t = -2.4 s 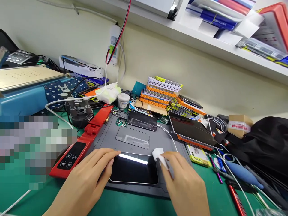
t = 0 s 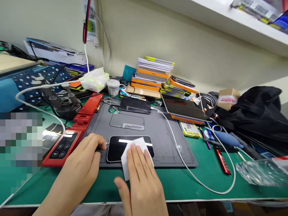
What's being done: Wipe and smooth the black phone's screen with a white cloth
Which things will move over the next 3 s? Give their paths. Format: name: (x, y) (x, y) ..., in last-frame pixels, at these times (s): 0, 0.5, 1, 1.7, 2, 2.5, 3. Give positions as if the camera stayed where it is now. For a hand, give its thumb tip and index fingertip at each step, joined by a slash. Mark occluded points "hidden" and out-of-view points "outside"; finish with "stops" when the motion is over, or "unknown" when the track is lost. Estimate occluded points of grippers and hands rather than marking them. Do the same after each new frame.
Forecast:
white cloth: (136, 156) (121, 141) (114, 141) (109, 145) (112, 156) (119, 143) (138, 147)
left hand: (93, 149)/(102, 149) (92, 148)/(103, 146) (89, 140)/(97, 133) (78, 137)/(90, 128) (67, 138)/(91, 132) (72, 139)/(94, 132) (88, 139)/(97, 130)
right hand: (115, 173)/(127, 146) (101, 172)/(117, 142) (80, 184)/(108, 141) (63, 201)/(103, 147) (72, 202)/(105, 148) (101, 170)/(116, 142) (129, 165)/(133, 143)

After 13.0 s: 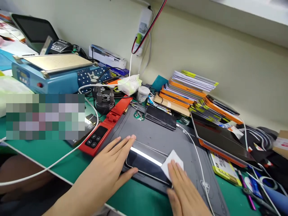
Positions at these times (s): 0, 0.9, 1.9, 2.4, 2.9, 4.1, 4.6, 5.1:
white cloth: hidden (165, 153) (163, 179) (156, 151) (153, 155) (141, 153) (147, 161) (152, 164)
left hand: (136, 164)/(136, 136) (135, 164)/(137, 136) (136, 164)/(136, 136) (135, 164)/(137, 137) (133, 166)/(138, 139) (133, 163)/(137, 138) (128, 161)/(138, 139) (124, 159)/(137, 138)

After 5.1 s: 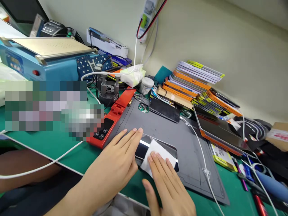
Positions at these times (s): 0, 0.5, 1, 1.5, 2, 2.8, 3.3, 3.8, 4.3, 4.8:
white cloth: (158, 158) (179, 156) (178, 159) (178, 159) (176, 160) (174, 163) (168, 162) (166, 162) (166, 163) (169, 166)
left hand: (132, 155)/(144, 135) (133, 152)/(144, 147) (129, 151)/(144, 150) (129, 157)/(142, 149) (135, 157)/(143, 148) (135, 156)/(144, 148) (105, 164)/(104, 178) (111, 161)/(103, 177) (114, 159)/(107, 176) (113, 158)/(107, 174)
right hand: (149, 182)/(154, 162) (170, 166)/(171, 152) (173, 170)/(172, 157) (173, 170)/(172, 157) (170, 169)/(168, 157) (174, 178)/(169, 164) (165, 183)/(163, 164) (157, 184)/(159, 162) (150, 184)/(156, 160) (157, 187)/(161, 165)

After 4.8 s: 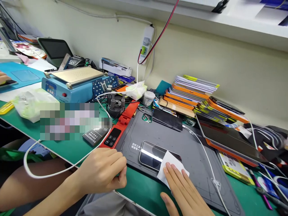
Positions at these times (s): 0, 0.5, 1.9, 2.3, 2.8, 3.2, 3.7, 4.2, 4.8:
white cloth: (172, 169) (175, 166) (154, 148) (150, 150) (150, 154) (153, 154) (150, 146) (154, 169) (152, 151)
right hand: (162, 190)/(164, 167) (176, 188)/(171, 168) (151, 163)/(148, 147) (145, 165)/(143, 147) (142, 173)/(141, 153) (145, 168)/(145, 153) (137, 166)/(141, 148) (139, 185)/(145, 160) (135, 166)/(142, 147)

